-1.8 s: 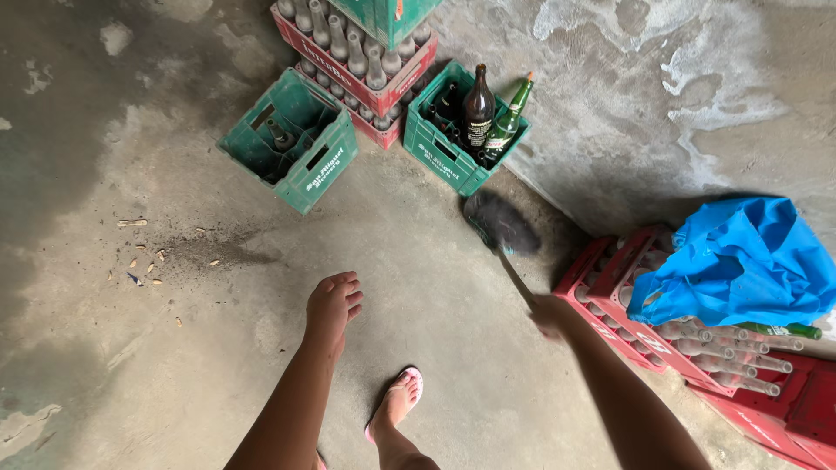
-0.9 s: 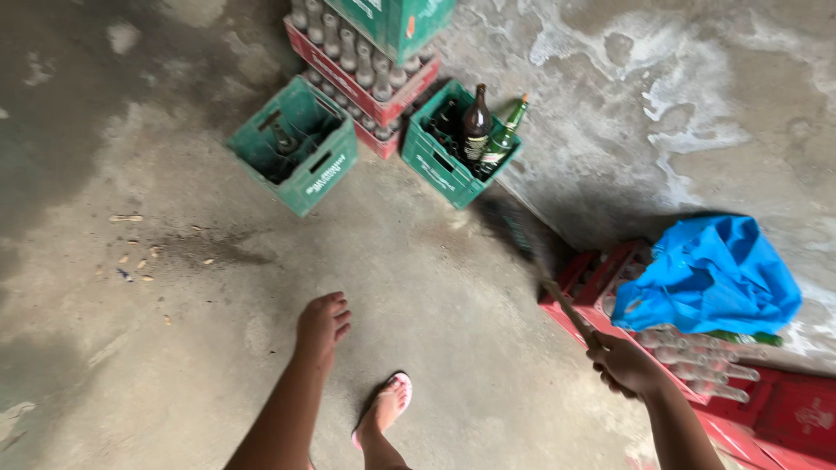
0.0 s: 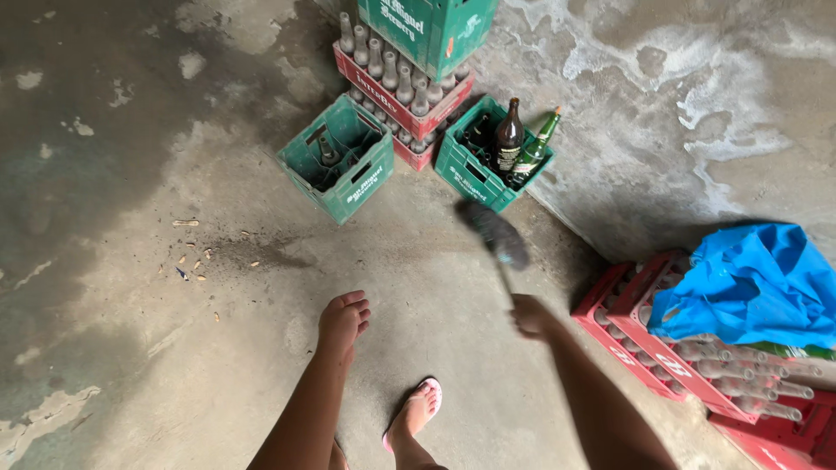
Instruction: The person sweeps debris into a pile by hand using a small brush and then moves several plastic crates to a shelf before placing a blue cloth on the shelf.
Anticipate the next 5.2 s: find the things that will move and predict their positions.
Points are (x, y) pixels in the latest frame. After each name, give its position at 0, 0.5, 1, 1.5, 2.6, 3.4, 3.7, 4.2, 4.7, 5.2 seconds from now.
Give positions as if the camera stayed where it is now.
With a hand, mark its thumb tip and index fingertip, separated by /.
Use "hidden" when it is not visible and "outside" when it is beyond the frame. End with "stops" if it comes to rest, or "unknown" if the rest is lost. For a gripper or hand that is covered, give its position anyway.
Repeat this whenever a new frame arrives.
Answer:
short broom with dark bristles and wooden handle: (500, 261) (516, 274) (411, 286) (435, 278) (329, 243) (410, 268) (491, 294) (567, 268) (563, 252) (548, 259)
left hand: (356, 314)/(363, 295) (348, 322)/(354, 303) (286, 306)/(292, 294) (168, 285)/(178, 272) (92, 297)/(109, 286) (231, 293)/(232, 284) (290, 276)/(295, 271) (358, 256)/(363, 256) (404, 240)/(409, 239) (399, 257)/(403, 255)
right hand: (509, 311)/(504, 298) (585, 359)/(583, 350) (443, 331)/(440, 331) (440, 306)/(438, 318) (317, 279)/(321, 282) (450, 357)/(449, 351) (479, 362)/(479, 367) (582, 347)/(580, 350) (602, 341)/(597, 336) (589, 331)/(586, 334)

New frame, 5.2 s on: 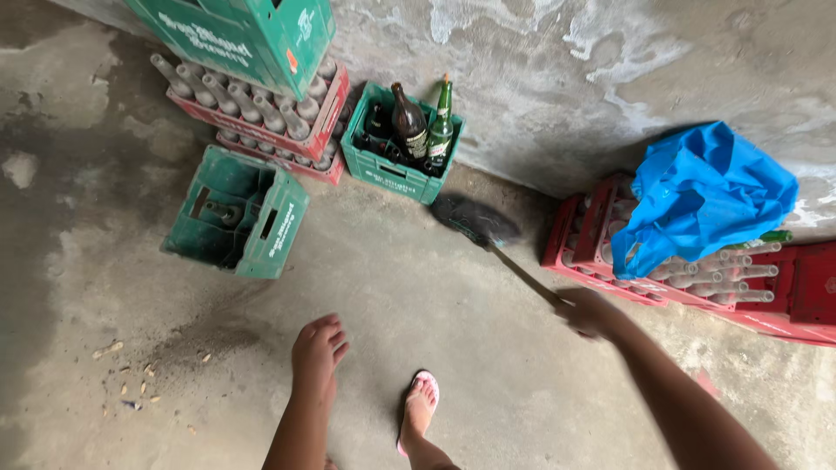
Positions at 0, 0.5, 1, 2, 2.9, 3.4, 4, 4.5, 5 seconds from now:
short broom with dark bristles and wooden handle: (492, 247) (507, 241) (492, 251) (523, 206) (490, 259) (494, 260) (450, 269) (509, 273) (388, 287)
left hand: (331, 327)/(337, 318) (330, 331)/(334, 321) (336, 332)/(342, 325) (341, 336)/(344, 328) (343, 340)/(347, 335) (342, 328)/(345, 321) (331, 332)/(335, 324) (312, 334)/(316, 326) (202, 387)/(209, 374)
right hand: (554, 309)/(553, 312) (573, 305)/(576, 317) (526, 310)/(527, 316) (545, 272)/(540, 271) (561, 324)/(559, 328) (539, 311)/(538, 319) (478, 337)/(480, 340) (524, 310)/(521, 312) (467, 350)/(469, 335)

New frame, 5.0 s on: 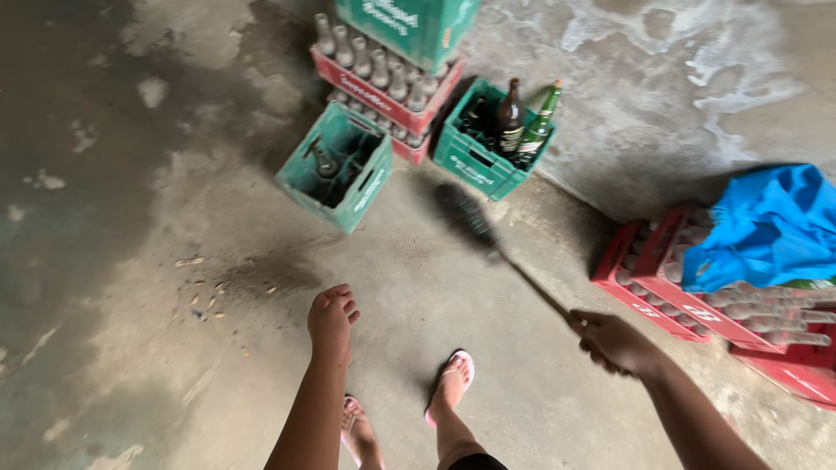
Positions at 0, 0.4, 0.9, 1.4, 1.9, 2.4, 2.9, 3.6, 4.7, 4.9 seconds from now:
short broom with dark bristles and wooden handle: (503, 256) (403, 272) (459, 276) (280, 311) (225, 177) (251, 149) (224, 140) (492, 238) (501, 251) (574, 260)
left hand: (344, 298)/(347, 291) (262, 310)/(266, 300) (217, 310)/(224, 299) (215, 319)/(219, 311) (189, 309)/(196, 299) (170, 309)/(176, 298) (184, 301)/(190, 292) (271, 301)/(277, 291) (361, 261)/(367, 255) (370, 263)/(375, 258)
right hand: (575, 324)/(572, 315) (413, 315)/(412, 320) (494, 346)/(494, 345) (321, 354)/(321, 356) (324, 293)/(336, 268) (325, 216)/(323, 228) (317, 219)/(309, 226) (555, 320)/(549, 308) (553, 334)/(548, 329) (632, 347)/(627, 344)

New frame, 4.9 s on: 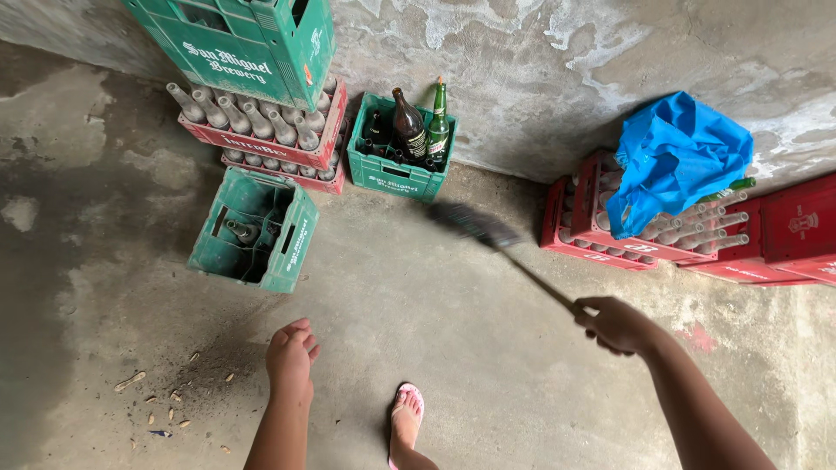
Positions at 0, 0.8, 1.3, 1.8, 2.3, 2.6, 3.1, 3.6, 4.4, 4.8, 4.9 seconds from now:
short broom with dark bristles and wooden handle: (503, 251) (485, 267) (420, 286) (356, 242) (266, 342) (370, 321) (203, 399) (335, 357) (416, 300) (448, 258) (422, 254)
left hand: (303, 331)/(307, 323) (292, 345)/(297, 337) (250, 357)/(256, 347) (159, 421)/(162, 409) (39, 469)/(47, 451) (72, 458)/(81, 438) (71, 462)/(78, 445) (96, 456)/(104, 437) (183, 349)/(188, 341) (215, 297)/(214, 302) (222, 288)/(212, 289)
right hand: (577, 318)/(573, 314) (547, 316)/(540, 307) (433, 331)/(433, 333) (397, 288)/(399, 291) (334, 376)/(338, 366) (387, 365)/(391, 370) (265, 427)/(269, 424) (347, 418)/(354, 401) (424, 322)/(419, 316) (393, 257)/(391, 257) (383, 253)/(380, 251)

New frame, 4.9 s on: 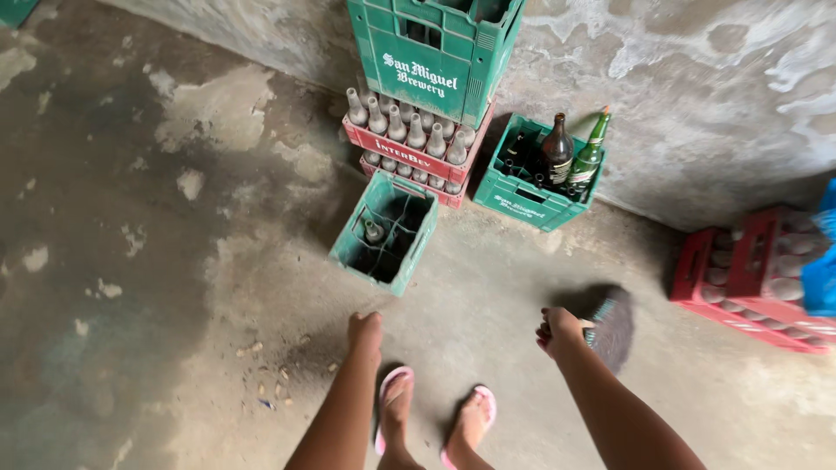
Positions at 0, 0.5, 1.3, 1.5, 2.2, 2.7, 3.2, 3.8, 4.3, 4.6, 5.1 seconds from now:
short broom with dark bristles and wooden handle: (594, 325) (566, 299) (571, 302) (601, 310) outside outside (834, 417) (834, 396) outside outside (782, 429)
small faded green plastic crate with one bottle: (384, 232) (384, 232) (394, 235) (402, 250) (527, 302) (665, 289) (697, 259) (675, 243) (680, 231) stops
left hand: (377, 316)/(364, 314) (379, 295)/(371, 300) (381, 288)/(374, 288) (381, 295)/(373, 299) (482, 321)/(471, 317) (599, 283)/(588, 287) (629, 259)/(625, 256) (617, 245)/(612, 234) (651, 240)/(641, 221) (649, 223)/(633, 206) (570, 158)/(549, 148)
right hand: (545, 314)/(541, 310) (503, 296)/(499, 296) (515, 311)/(512, 307) (548, 324)/(546, 317) (728, 428)/(724, 420) (799, 434)/(790, 429) (776, 362)/(764, 363) (762, 346)/(749, 349) (776, 380)/(774, 385) (818, 422)/(815, 425) (812, 371)/(817, 380)

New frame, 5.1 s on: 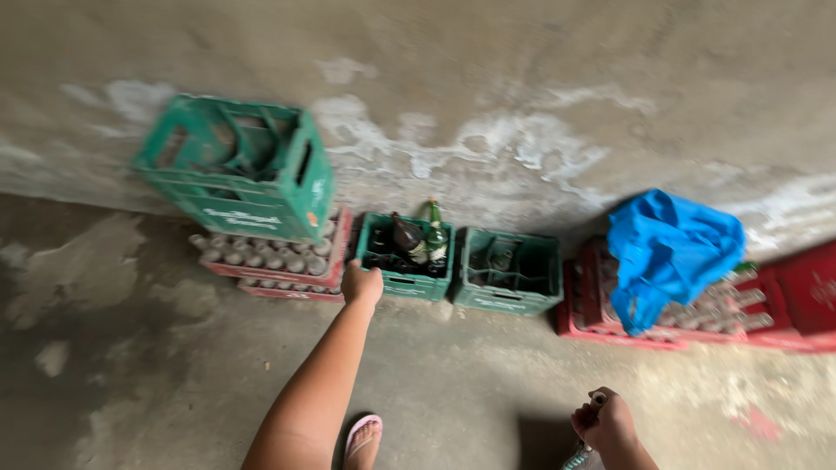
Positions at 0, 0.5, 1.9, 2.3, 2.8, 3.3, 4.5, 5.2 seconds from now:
short broom with dark bristles and wooden handle: (583, 450) (518, 395) outside outside outside (724, 459) (743, 461) outside
large green San Miguel plastic crate: (238, 167) (238, 167) (373, 206) (502, 267) (560, 264) (559, 249) (606, 250) (606, 250)
blue cloth bag: (670, 252) (670, 252) (670, 252) (670, 252) (670, 252) (670, 252) (670, 252) (724, 262)
left hand: (373, 268)/(358, 261) (247, 199)/(238, 215) (355, 230)/(360, 233) (482, 277)/(481, 277) (547, 284)/(540, 281) (549, 284)/(542, 287) (647, 321)/(618, 309) (750, 282)/(745, 270)
right hand: (593, 391)/(595, 399) (531, 340)/(532, 347) (639, 434)/(638, 441) outside outside (727, 429)/(729, 434) (740, 424)/(743, 428) (782, 452)/(779, 452)

